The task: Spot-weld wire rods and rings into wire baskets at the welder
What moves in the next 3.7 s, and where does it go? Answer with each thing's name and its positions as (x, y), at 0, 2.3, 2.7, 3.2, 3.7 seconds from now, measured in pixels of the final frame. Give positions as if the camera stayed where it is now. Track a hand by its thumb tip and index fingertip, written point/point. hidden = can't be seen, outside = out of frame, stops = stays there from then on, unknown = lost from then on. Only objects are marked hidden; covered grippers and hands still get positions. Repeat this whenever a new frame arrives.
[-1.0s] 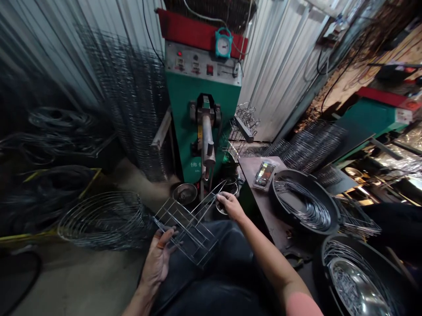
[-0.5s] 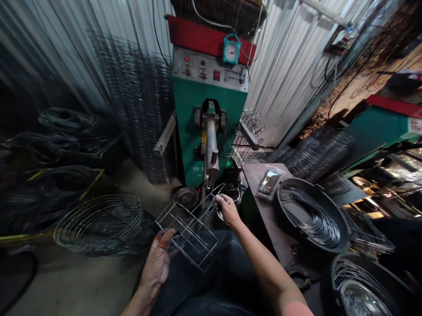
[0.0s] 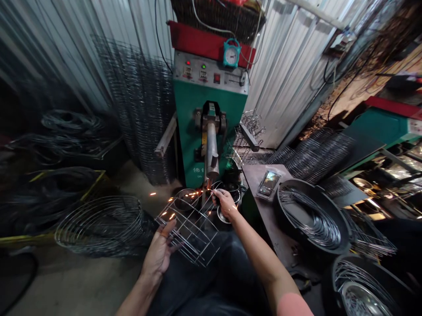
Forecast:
left hand: (173, 224)/(172, 222) (125, 296)/(121, 292) (164, 296)/(158, 285) (162, 293)/(157, 282) (163, 289)/(158, 279)
right hand: (213, 189)/(213, 195) (231, 258)/(230, 255) (229, 261)/(227, 256) (227, 261)/(225, 255) (225, 259)/(223, 254)

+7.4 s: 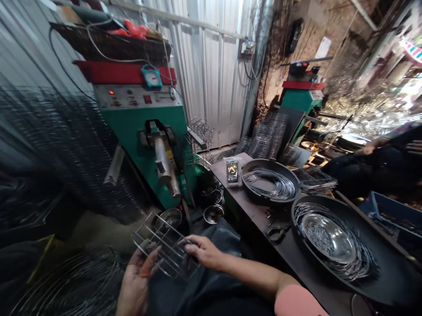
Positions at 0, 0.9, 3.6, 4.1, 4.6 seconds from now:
curved wire basket: (165, 246) (179, 255) hidden hidden hidden
left hand: (160, 252)/(151, 243) (178, 250)/(171, 248) unknown
right hand: (186, 247)/(179, 247) (307, 237)/(305, 235) (270, 197)/(268, 195) (266, 190)/(264, 189) (276, 177)/(273, 175)

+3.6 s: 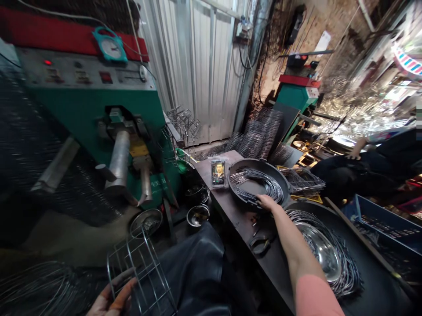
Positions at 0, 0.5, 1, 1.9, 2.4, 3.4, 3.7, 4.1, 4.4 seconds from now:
curved wire basket: hidden hidden hidden (128, 296) (112, 298) (96, 270) (105, 254) (116, 241) (119, 238)
U-shaped wire rod: hidden hidden (257, 177) (277, 180) (253, 183) (219, 200) (175, 208) (155, 209) (156, 209)
right hand: (257, 202)/(255, 199) (253, 194)/(251, 193) (264, 181)/(261, 178) (286, 167)/(289, 164) (263, 174)/(262, 171) (225, 183)/(226, 182) (186, 193)/(188, 193) (166, 197)/(167, 198) (165, 195)/(166, 196)

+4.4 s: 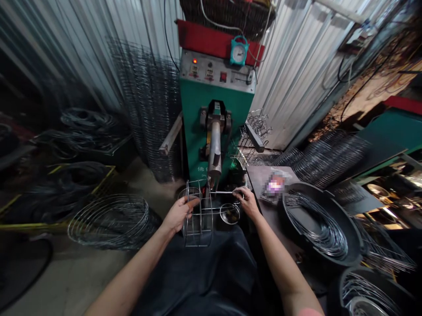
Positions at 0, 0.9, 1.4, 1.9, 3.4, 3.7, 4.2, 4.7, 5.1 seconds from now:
curved wire basket: (198, 213) (199, 209) (201, 209) (201, 207) (199, 202) (199, 204) (197, 236) (206, 245) (205, 243)
U-shaped wire rod: (223, 201) (225, 197) (231, 195) (224, 195) (221, 190) (221, 191) (232, 220) (244, 262) (243, 268)
left hand: (201, 200)/(196, 200) (203, 195)/(198, 196) (202, 194)/(197, 195) (203, 194)/(200, 195) (202, 186)/(198, 187) (203, 186)/(198, 186) (193, 209)/(194, 212) (189, 291)/(196, 263) (192, 276)/(190, 250)
right hand: (234, 193)/(233, 193) (234, 189)/(233, 190) (253, 206)/(250, 203) (226, 197)/(223, 196) (224, 188)/(223, 189) (224, 187)/(223, 187) (202, 257)/(197, 254) (235, 206)/(228, 214) (255, 200)/(243, 208)

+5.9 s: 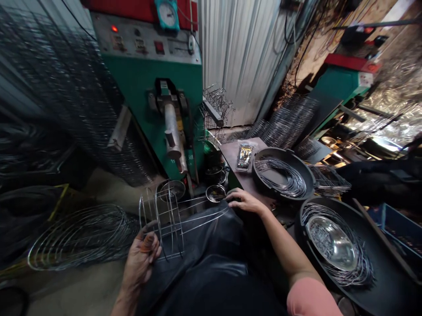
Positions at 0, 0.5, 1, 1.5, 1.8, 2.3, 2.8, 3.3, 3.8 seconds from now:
curved wire basket: (162, 226) (163, 214) (168, 201) (172, 194) (173, 192) (172, 191) (172, 187) stops
U-shaped wire rod: (206, 211) (194, 203) (194, 186) (196, 179) (197, 177) (198, 175) (196, 172) stops
left hand: (155, 232)/(157, 224) (159, 211)/(159, 212) (165, 191)/(162, 194) (169, 183)/(165, 187) (170, 180)/(166, 185) (171, 179)/(167, 183) (169, 177)/(165, 181) stops
right hand: (228, 205)/(224, 201) (202, 196)/(200, 197) (201, 178)/(200, 179) (200, 172)/(200, 173) (201, 169)/(199, 170) (203, 175)/(205, 174) (197, 169)/(201, 173) (196, 166)/(201, 169) (195, 171)/(200, 172)

